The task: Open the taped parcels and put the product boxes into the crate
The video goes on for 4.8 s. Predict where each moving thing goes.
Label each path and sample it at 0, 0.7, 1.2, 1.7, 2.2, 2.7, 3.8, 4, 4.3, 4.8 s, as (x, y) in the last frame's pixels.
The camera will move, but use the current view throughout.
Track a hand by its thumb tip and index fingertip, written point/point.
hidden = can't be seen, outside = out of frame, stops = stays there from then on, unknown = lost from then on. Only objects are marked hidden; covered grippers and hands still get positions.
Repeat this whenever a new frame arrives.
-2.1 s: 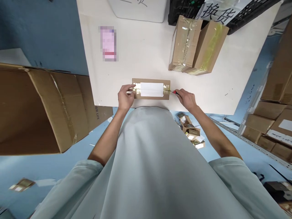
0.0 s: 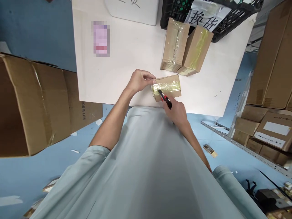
red and black utility knife: (165, 99) (154, 91) (158, 105) (170, 98) (183, 90) (183, 90) (192, 96) (190, 94) (186, 97) (186, 99)
left hand: (159, 82)/(155, 79) (157, 82)/(154, 79) (156, 84)/(154, 82) (175, 91)/(179, 87) (174, 91)/(177, 86) (174, 91)/(177, 86) (174, 92)/(176, 88) (174, 92)/(176, 88) (151, 85)/(151, 78) (145, 90)/(148, 92)
right hand: (163, 102)/(163, 97) (151, 92)/(153, 90) (160, 108)/(160, 105) unknown

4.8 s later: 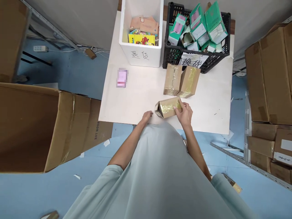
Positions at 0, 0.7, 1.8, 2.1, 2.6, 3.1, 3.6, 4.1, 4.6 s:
small taped cardboard parcel: (169, 108) (168, 108) (151, 109) (151, 111) (152, 113) (153, 112) (154, 109) (155, 108) (148, 111)
green product box: hidden hidden (154, 110) (154, 110) (154, 110) (154, 110) (156, 111) (157, 111) (156, 105)
left hand: (151, 111)/(153, 112) (151, 103)/(154, 107) (140, 118)/(139, 117) (143, 117)/(147, 116) (137, 116)/(140, 113) (139, 116)/(141, 111) (156, 113)/(160, 111) (157, 114)/(160, 109) (152, 111)/(152, 102)
right hand: (175, 107)/(178, 101) (183, 108)/(185, 105) (165, 98)/(166, 97) (159, 105)/(158, 106) (163, 117)/(165, 110) (170, 116)/(165, 108) (159, 121)/(160, 101) (157, 118)/(162, 99) (163, 110)/(170, 97)

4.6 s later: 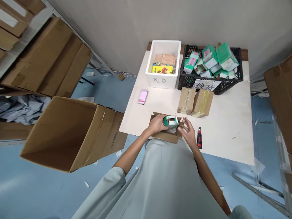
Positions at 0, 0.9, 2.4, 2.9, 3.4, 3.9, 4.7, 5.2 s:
green product box: (171, 122) (172, 120) (179, 115) (182, 113) (186, 112) (180, 110) (178, 115) (179, 117)
left hand: (167, 127)/(168, 119) (171, 84)/(174, 81) (185, 93)/(180, 97) (175, 86)/(176, 89) (179, 95)/(179, 93) (183, 101)/(178, 92) (178, 95)/(178, 93) (181, 95)/(181, 99)
right hand: (178, 128)/(184, 116) (174, 136)/(176, 116) (177, 131)/(184, 119) (187, 130)/(185, 118) (195, 127)/(179, 122) (184, 132)/(195, 118) (183, 135)/(185, 121) (184, 136)/(185, 122)

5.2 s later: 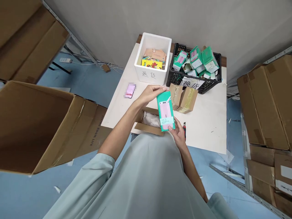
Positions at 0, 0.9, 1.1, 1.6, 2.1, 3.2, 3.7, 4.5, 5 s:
small taped cardboard parcel: (150, 121) (150, 121) (150, 121) (150, 121) (150, 121) (149, 123) (157, 150) outside hidden
green product box: (166, 111) (163, 112) (164, 113) (179, 79) (184, 54) stops
left hand: (168, 88)/(168, 92) (168, 94)/(166, 93) (171, 93)/(168, 93) (182, 81)/(177, 72) (162, 79)/(160, 77) (136, 111)/(140, 111) (156, 133)/(159, 132) outside outside/(195, 218)
right hand: (169, 126)/(171, 115) (173, 121)/(169, 116) (171, 121)/(169, 116) (184, 80)/(181, 79) (183, 78)/(180, 79) (165, 126)/(165, 122) (167, 173)/(171, 164) outside outside

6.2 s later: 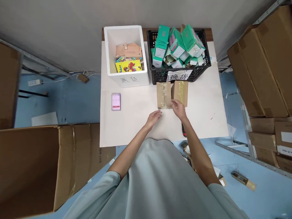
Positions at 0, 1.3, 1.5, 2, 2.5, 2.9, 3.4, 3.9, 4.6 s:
cardboard parcel with clear tape: (164, 96) (149, 124) (150, 130) (148, 131) (149, 131) (148, 131) (148, 130) (148, 129) (154, 128)
left hand: (162, 113)/(162, 111) (144, 132)/(137, 123) (142, 140)/(136, 128) (134, 137)/(134, 131) (136, 140)/(135, 134) (137, 142)/(136, 137) (133, 133)/(134, 131) (133, 134)/(132, 130) (145, 146)/(146, 134)
right hand: (170, 102)/(169, 100) (160, 130)/(159, 120) (157, 138)/(164, 125) (157, 134)/(160, 130) (159, 133)/(158, 132) (155, 140)/(156, 136) (156, 130)/(159, 129) (157, 131)/(161, 128) (168, 130)/(168, 129)

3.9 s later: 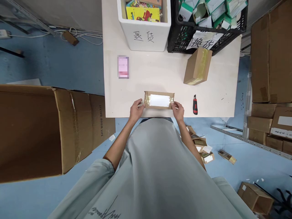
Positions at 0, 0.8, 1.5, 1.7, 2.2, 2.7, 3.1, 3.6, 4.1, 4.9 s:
cardboard parcel with clear tape: (159, 101) (166, 100) (150, 97) (149, 97) (159, 104) (161, 106) (168, 103) stops
cardboard parcel with yellow tape: (198, 66) (198, 66) (198, 66) (198, 66) (198, 66) (198, 66) (198, 66) (204, 66) (210, 66) (211, 65)
left hand: (145, 103)/(143, 99) (163, 113)/(164, 102) (136, 103)/(137, 99) (134, 99)/(135, 99) (146, 109)/(145, 108) (148, 110)/(150, 109) (158, 97)/(155, 93) unknown
right hand: (172, 102)/(173, 101) (182, 103)/(179, 104) (156, 102)/(158, 102) (154, 99)/(157, 100) (172, 105)/(171, 106) (175, 108)/(173, 109) (187, 99)/(186, 99) unknown

